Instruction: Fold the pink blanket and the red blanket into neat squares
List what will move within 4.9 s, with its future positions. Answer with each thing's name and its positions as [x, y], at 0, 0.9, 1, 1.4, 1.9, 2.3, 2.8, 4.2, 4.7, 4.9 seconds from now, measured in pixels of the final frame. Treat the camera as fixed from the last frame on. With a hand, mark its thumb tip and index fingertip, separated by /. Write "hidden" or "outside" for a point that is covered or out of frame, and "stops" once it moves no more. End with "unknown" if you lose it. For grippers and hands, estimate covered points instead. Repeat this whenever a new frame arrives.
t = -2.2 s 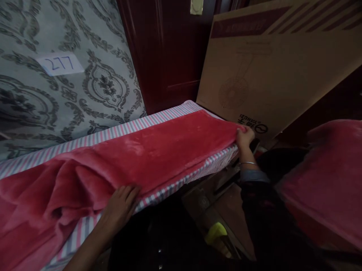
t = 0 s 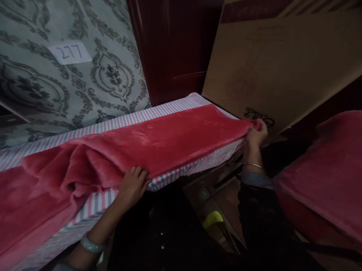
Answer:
red fleece blanket: [129, 152] [107, 150] [105, 147] [105, 128] [123, 140] [128, 143] [134, 141] [141, 152] [138, 156] [147, 152]
left hand: [149, 179]/[149, 174] [113, 162]/[122, 156] [106, 159]/[115, 153] [73, 96]/[78, 110] unknown
right hand: [248, 127]/[254, 119] [257, 93]/[277, 76] [261, 88]/[285, 70] unknown

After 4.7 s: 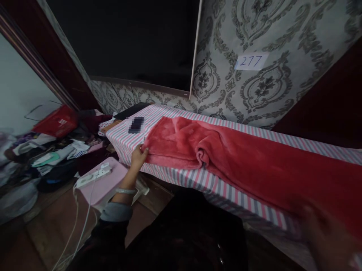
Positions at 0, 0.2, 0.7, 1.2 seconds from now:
red fleece blanket: [263, 167] [261, 167] [260, 166] [246, 161]
left hand: [147, 147]/[145, 146] [148, 146]/[146, 147] [138, 139]/[136, 141] [134, 146]/[133, 148]

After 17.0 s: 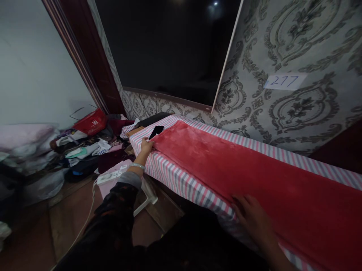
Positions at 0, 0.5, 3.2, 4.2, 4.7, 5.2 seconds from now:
red fleece blanket: [255, 177] [256, 179] [208, 152] stops
left hand: [153, 143]/[150, 140] [151, 146]/[151, 144] [227, 153]/[229, 142] [251, 191]/[258, 183] [246, 191]/[256, 183] [267, 180]/[266, 178]
right hand: [234, 202]/[231, 197] [234, 202]/[230, 198] outside outside outside outside

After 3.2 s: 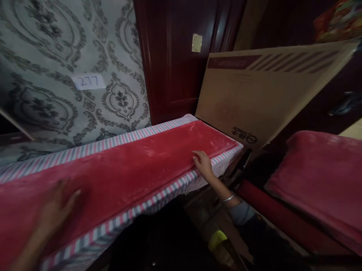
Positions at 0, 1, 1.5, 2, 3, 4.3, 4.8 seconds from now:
left hand: [91, 182]/[87, 168] [139, 185]/[140, 174] [137, 188]/[140, 175] [140, 168]/[142, 166] [153, 154]/[151, 147] stops
right hand: [193, 156]/[189, 151] [208, 141]/[208, 136] [205, 135]/[205, 131] [200, 130]/[199, 126] [197, 124]/[196, 123] [199, 123]/[199, 122] [204, 134]/[203, 130]

